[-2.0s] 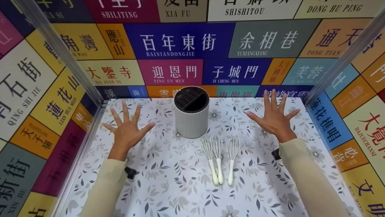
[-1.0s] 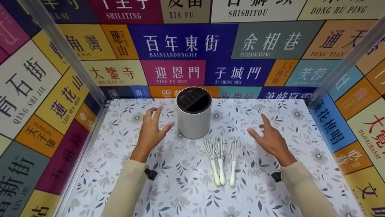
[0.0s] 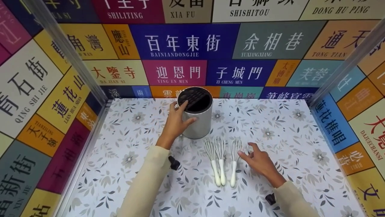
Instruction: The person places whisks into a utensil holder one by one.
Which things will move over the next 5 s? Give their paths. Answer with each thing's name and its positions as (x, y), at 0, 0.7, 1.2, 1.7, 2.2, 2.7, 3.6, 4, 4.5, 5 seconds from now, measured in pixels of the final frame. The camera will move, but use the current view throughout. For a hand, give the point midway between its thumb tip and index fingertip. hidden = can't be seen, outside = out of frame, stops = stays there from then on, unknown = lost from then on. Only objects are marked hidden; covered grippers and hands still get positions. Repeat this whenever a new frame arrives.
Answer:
white whisk: (235, 161) (235, 161) (234, 162) (235, 162) (233, 160) (230, 141) (224, 100) (220, 89) (212, 82) (198, 88)
right hand: (247, 144) (243, 150) (241, 153) (242, 154) (239, 150) (236, 132) (229, 94) (225, 83) (219, 76) (205, 82)

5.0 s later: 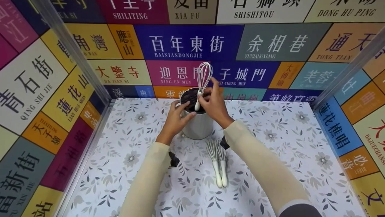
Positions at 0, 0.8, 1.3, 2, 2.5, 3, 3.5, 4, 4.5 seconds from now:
white whisk: (201, 89) (197, 98) (196, 104) (196, 105) (205, 104) stops
right hand: (208, 83) (203, 87) (201, 88) (204, 90) (223, 88) (237, 109) (230, 144) (226, 159) (227, 161)

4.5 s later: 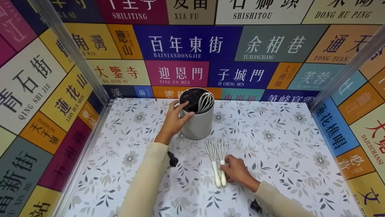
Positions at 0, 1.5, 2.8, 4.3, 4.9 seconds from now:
white whisk: (223, 162) (218, 137) (206, 92) (199, 100) (198, 103)
right hand: (226, 161) (221, 136) (208, 95) (202, 94) (203, 93)

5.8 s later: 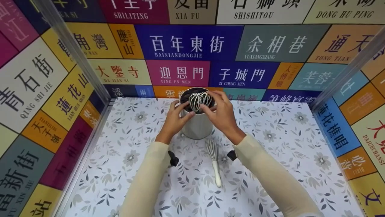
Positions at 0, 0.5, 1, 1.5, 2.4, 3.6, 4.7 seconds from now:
white whisk: (215, 162) (215, 162) (215, 162) (215, 162) (215, 162) (224, 123) (220, 79)
right hand: (208, 96) (225, 110) (222, 140) (217, 153) (219, 160) (227, 123) (221, 80)

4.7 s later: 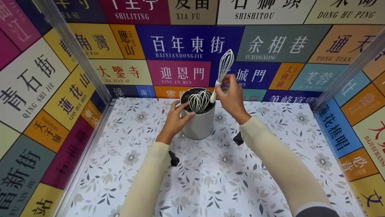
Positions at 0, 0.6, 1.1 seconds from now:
white whisk: (220, 79) (215, 86) (213, 93)

